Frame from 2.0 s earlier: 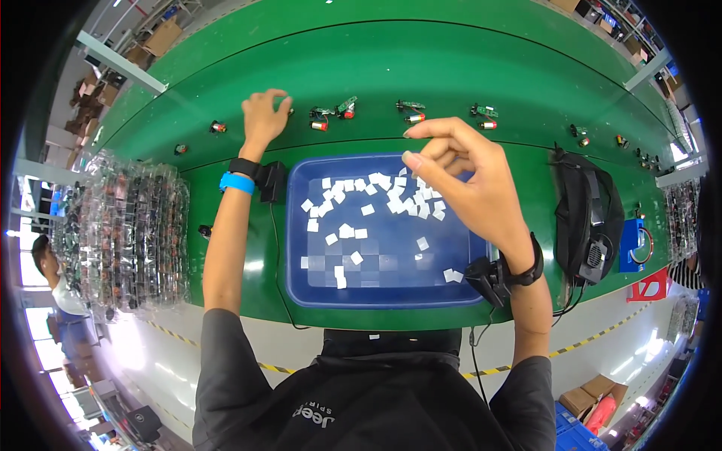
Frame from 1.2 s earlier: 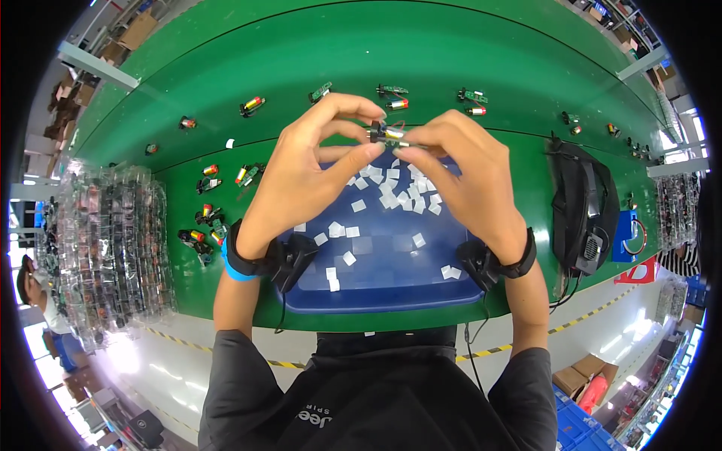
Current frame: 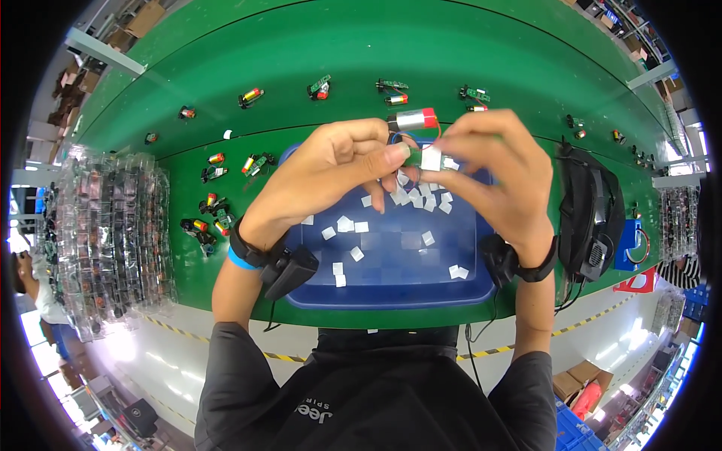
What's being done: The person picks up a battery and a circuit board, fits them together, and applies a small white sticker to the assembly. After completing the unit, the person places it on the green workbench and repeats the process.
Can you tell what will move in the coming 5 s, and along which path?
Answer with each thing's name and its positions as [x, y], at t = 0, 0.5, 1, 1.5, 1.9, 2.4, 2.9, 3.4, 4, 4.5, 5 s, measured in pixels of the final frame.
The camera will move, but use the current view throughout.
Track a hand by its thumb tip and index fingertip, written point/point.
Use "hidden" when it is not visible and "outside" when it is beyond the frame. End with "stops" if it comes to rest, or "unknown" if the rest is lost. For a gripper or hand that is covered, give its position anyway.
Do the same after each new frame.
battery and circuit board assembly: [414, 133] [417, 134] [406, 126] [428, 156] [429, 178] [402, 190] [400, 168] [401, 171] [420, 168] [428, 164] [434, 166]
left hand: [409, 154]/[405, 161] [409, 167]/[391, 168] [401, 151]/[395, 140] [408, 173]/[404, 158] [393, 172]/[405, 169] [382, 127]/[417, 155] [397, 178]/[416, 158] [421, 195]/[428, 158] [417, 190]/[427, 144] [417, 190]/[406, 133] [415, 185]/[417, 139]
right hand: [442, 171]/[443, 156] [437, 157]/[436, 146] [451, 137]/[447, 114] [428, 180]/[433, 146] [432, 198]/[438, 176] [426, 226]/[426, 200] [433, 185]/[431, 162] [445, 184]/[438, 170] [448, 188]/[456, 165] [436, 183]/[475, 151] [445, 180]/[467, 143]

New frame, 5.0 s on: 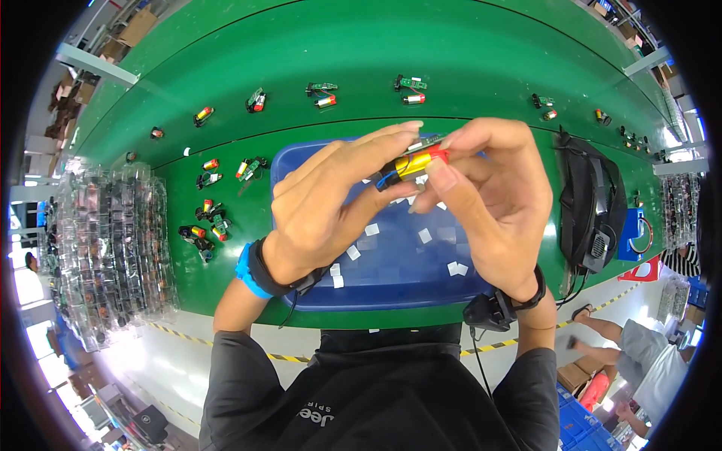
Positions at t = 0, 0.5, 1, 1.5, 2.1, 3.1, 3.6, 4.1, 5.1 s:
battery and circuit board assembly: [411, 162] [405, 158] [361, 180] [251, 132] [191, 110] stops
battery and circuit board assembly: [256, 100] [256, 100] [256, 100] [256, 100] [308, 95] [383, 132] [408, 142] [410, 165] [405, 156]
left hand: [405, 182]/[403, 134] [398, 172]/[399, 135] [394, 177]/[400, 165] [218, 96]/[201, 93] [308, 108]/[295, 99] [397, 168]/[403, 102] [414, 180]/[405, 106] [422, 202]/[416, 115] [365, 135]/[407, 121]
right hand: [433, 175]/[454, 135] [422, 173]/[433, 124] [416, 185]/[414, 146] [414, 187]/[414, 162] [411, 175]/[415, 148] [418, 169]/[422, 127] [424, 164]/[431, 130] [435, 171]/[446, 138] [416, 182]/[413, 144]

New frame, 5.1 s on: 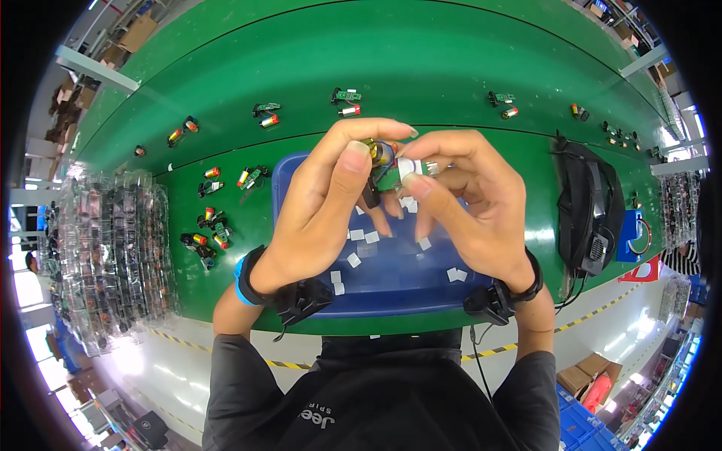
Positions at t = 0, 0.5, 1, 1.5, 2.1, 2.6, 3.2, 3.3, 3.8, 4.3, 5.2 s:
battery and circuit board assembly: [389, 167] [470, 162] [645, 260] [603, 336] [505, 353] [516, 344] [581, 328] [597, 322] [653, 312] [662, 308] [659, 299]
battery and circuit board assembly: [267, 114] [267, 114] [247, 114] [245, 118] [274, 129] [317, 144] [426, 130] [404, 142] [380, 153] [378, 140] [393, 145]
left hand: [361, 145]/[402, 130] [265, 91]/[259, 91] [234, 105]/[225, 108] [230, 117]/[223, 89] [238, 104]/[219, 96] [244, 115]/[221, 104] [286, 105]/[259, 109] [275, 116]/[246, 120] [257, 139]/[229, 146] [259, 132]/[236, 137] [268, 137]/[237, 147]
right hand: [410, 189]/[408, 152] [500, 180]/[503, 159] [647, 273]/[647, 270] [607, 337]/[603, 339] [510, 354]/[507, 357] [516, 345]/[513, 346] [581, 332]/[580, 331] [597, 326]/[597, 327] [651, 315]/[651, 316] [660, 312]/[661, 311] [657, 302]/[657, 302]

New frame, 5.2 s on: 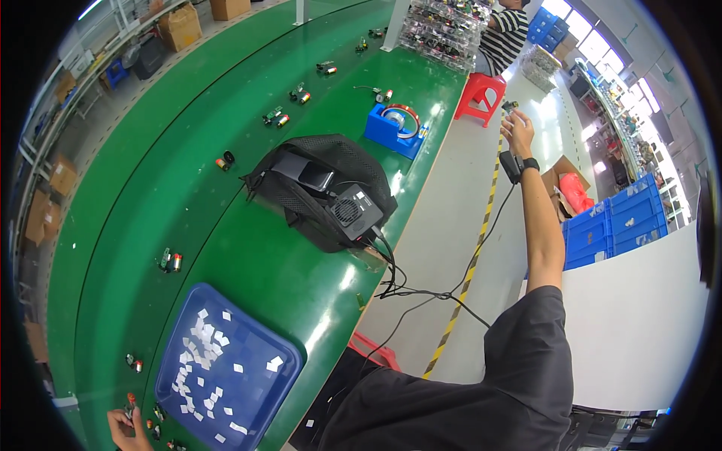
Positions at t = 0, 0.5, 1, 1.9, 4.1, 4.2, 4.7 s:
battery and circuit board assembly: [130, 407] [135, 408] [137, 417] [141, 425] [152, 360] [152, 362] [159, 357]
left hand: [132, 410]/[131, 425] [135, 415]/[132, 426] [136, 421]/[134, 431] [146, 434]/outside [160, 377]/[160, 364] [158, 377]/[161, 364] [169, 379]/[164, 366]
right hand: [511, 110]/[512, 109] [517, 111]/[517, 110] [518, 109]/[515, 110] [433, 65]/[430, 64] [168, 360]/[155, 357] [172, 361]/[154, 363] [167, 332]/[161, 324]

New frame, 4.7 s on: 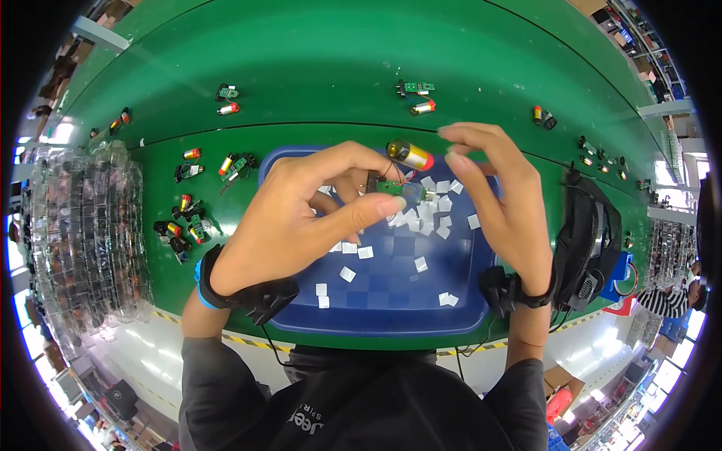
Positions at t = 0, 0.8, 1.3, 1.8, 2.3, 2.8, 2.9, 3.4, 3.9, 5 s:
battery and circuit board assembly: [406, 171] [423, 193] [413, 200] [411, 216] [419, 214] [425, 221] [425, 234] [477, 235] [454, 220] [522, 236]
left hand: [383, 207]/[385, 180] [388, 214]/[390, 193] [388, 170]/[392, 183] [398, 195]/[404, 210] [404, 207]/[413, 223] [390, 216]/[396, 219] [388, 224]/[394, 227] [384, 186]/[412, 191] [411, 235]/[435, 199] [466, 239]/[477, 196]
right hand: [448, 167]/[450, 151] [421, 218]/[431, 179] [416, 203]/[429, 177] [414, 217]/[424, 196] [419, 220]/[423, 192] [428, 232]/[430, 204] [426, 239]/[428, 213] [433, 257]/[443, 248] [452, 243]/[456, 231] [471, 246]/[485, 226]

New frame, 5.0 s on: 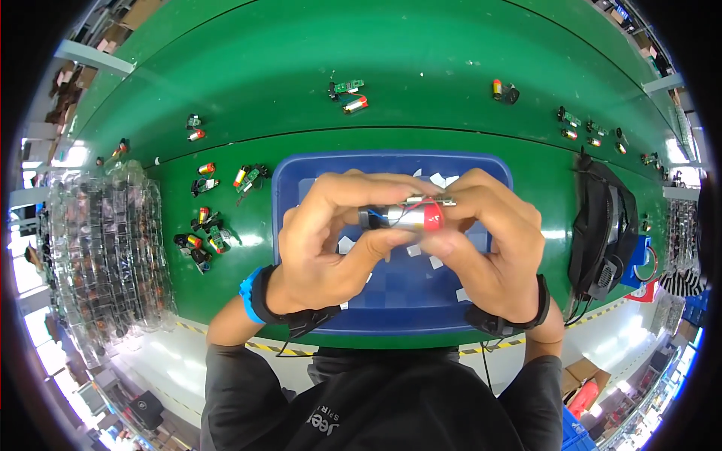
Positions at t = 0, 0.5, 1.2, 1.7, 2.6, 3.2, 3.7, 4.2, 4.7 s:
battery and circuit board assembly: [408, 214] [274, 97] [241, 95] stops
battery and circuit board assembly: [195, 127] [195, 127] [215, 117] [440, 192] [445, 195] [428, 181] [445, 190] [470, 194] [455, 175]
left hand: [403, 228]/[401, 183] [305, 88]/[297, 80] [221, 102]/[219, 90] [446, 228]/[443, 151] [407, 219]/[436, 200] [409, 192]/[412, 135] [392, 191]/[411, 149] [406, 204]/[403, 183] [447, 198]/[439, 211]
right hand: [418, 235]/[428, 213] [418, 217]/[412, 181] [419, 233]/[420, 197] [459, 225]/[467, 201] [467, 245]/[467, 220] [458, 214]/[468, 204] [463, 232]/[493, 195] [475, 246]/[482, 251] [486, 231]/[487, 215]

